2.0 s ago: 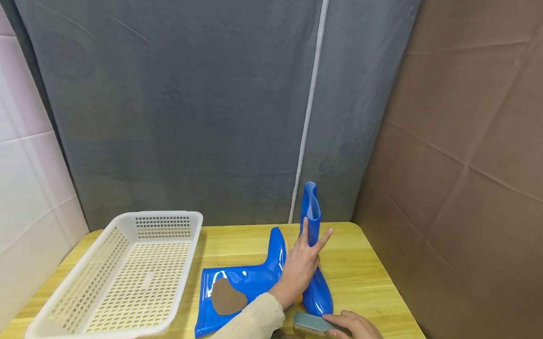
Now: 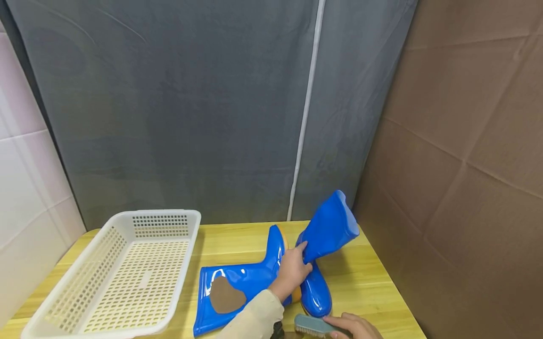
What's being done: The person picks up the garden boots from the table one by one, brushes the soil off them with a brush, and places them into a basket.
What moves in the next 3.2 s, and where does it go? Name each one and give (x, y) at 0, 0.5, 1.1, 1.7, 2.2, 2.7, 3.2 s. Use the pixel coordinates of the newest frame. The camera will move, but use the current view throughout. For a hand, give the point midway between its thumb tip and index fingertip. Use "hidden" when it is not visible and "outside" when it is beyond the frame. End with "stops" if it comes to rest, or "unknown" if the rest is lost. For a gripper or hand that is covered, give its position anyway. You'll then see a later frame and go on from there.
blue rubber boot: (319, 246) (320, 246) (318, 241) (316, 219) (295, 217) (267, 215) (242, 212)
left hand: (297, 250) (298, 248) (296, 241) (294, 220) (273, 216) (243, 212) (217, 208)

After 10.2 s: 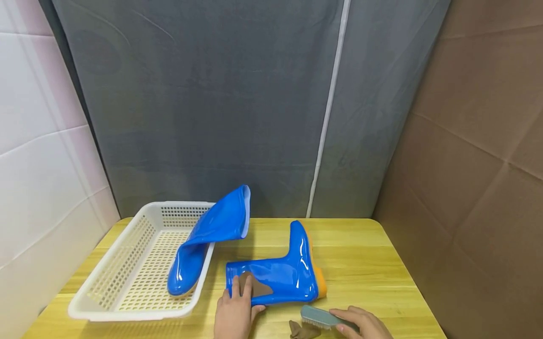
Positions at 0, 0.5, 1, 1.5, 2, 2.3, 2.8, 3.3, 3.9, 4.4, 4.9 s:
blue rubber boot: (280, 278) (283, 277) (283, 277) (286, 274) (291, 268) (299, 262) (310, 258) (311, 260) (311, 261) stops
gray-blue scrub brush: (324, 318) (327, 317) (325, 316) (326, 315) (328, 313) (329, 312) (333, 312) (332, 311) (334, 313) (332, 299) (324, 282)
brown patch of clay soil: (255, 286) (257, 287) (260, 288) (257, 281) (260, 268) (271, 258) (294, 256) (299, 262) stops
left hand: (247, 289) (247, 284) (247, 287) (229, 277) (239, 263) (249, 255) (272, 255) (276, 255) (278, 258) (275, 257) (272, 262)
right hand: (319, 316) (322, 314) (318, 313) (319, 312) (322, 310) (324, 308) (328, 308) (327, 309) (328, 309) (329, 293) (321, 280)

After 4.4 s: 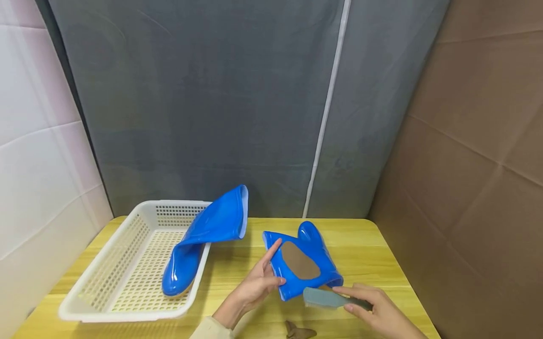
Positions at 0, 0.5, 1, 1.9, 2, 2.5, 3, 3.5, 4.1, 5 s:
gray-blue scrub brush: (329, 299) (321, 282) (313, 262) (301, 246) (302, 247) (306, 260) (297, 244) (300, 268) (298, 243) (299, 256)
brown patch of clay soil: (300, 262) (296, 263) (297, 269) (298, 268) (297, 268) (295, 273) (296, 269) (295, 276) (295, 270) (295, 275)
left hand: (272, 257) (268, 262) (268, 263) (266, 262) (267, 262) (263, 264) (264, 262) (261, 262) stops
right hand: (326, 294) (318, 280) (310, 261) (296, 244) (297, 245) (302, 254) (294, 242) (297, 260) (294, 240) (295, 254)

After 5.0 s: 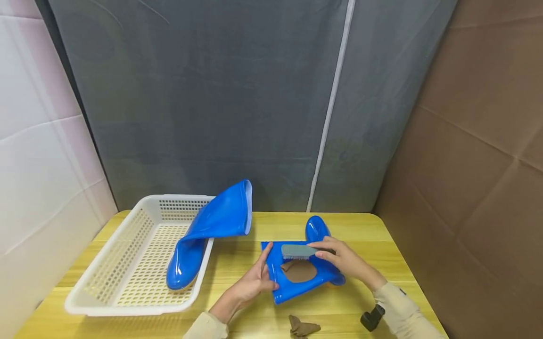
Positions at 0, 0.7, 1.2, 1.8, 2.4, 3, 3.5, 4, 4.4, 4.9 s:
gray-blue scrub brush: (303, 251) (301, 262) (304, 253) (306, 269) (310, 254) (311, 268) (312, 259) (315, 265) (313, 269) (310, 277)
brown patch of clay soil: (299, 270) (298, 275) (300, 273) (300, 278) (303, 274) (300, 280) (302, 277) (301, 280) (300, 284) (299, 290)
right hand: (299, 249) (297, 258) (301, 250) (304, 262) (307, 251) (309, 263) (309, 256) (312, 261) (310, 266) (308, 272)

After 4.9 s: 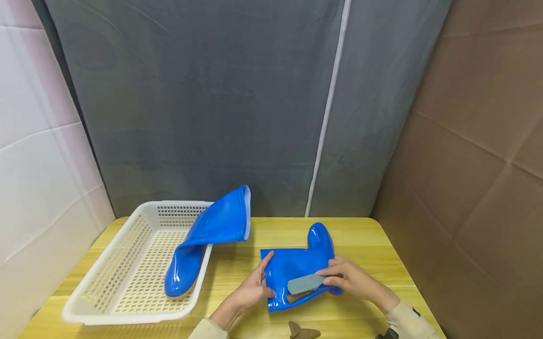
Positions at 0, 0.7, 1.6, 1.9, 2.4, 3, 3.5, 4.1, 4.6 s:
gray-blue scrub brush: (310, 282) (312, 273) (309, 288) (309, 293) (308, 301) (310, 307) (313, 319) stops
brown patch of clay soil: (299, 296) (299, 286) (297, 300) (298, 305) (294, 322) (290, 325) stops
left hand: (263, 270) (262, 270) (263, 271) (262, 271) (260, 271) (260, 270) (260, 271) (264, 266) (270, 253)
right hand: (307, 277) (310, 268) (307, 282) (305, 286) (306, 294) (308, 299) (310, 309) stops

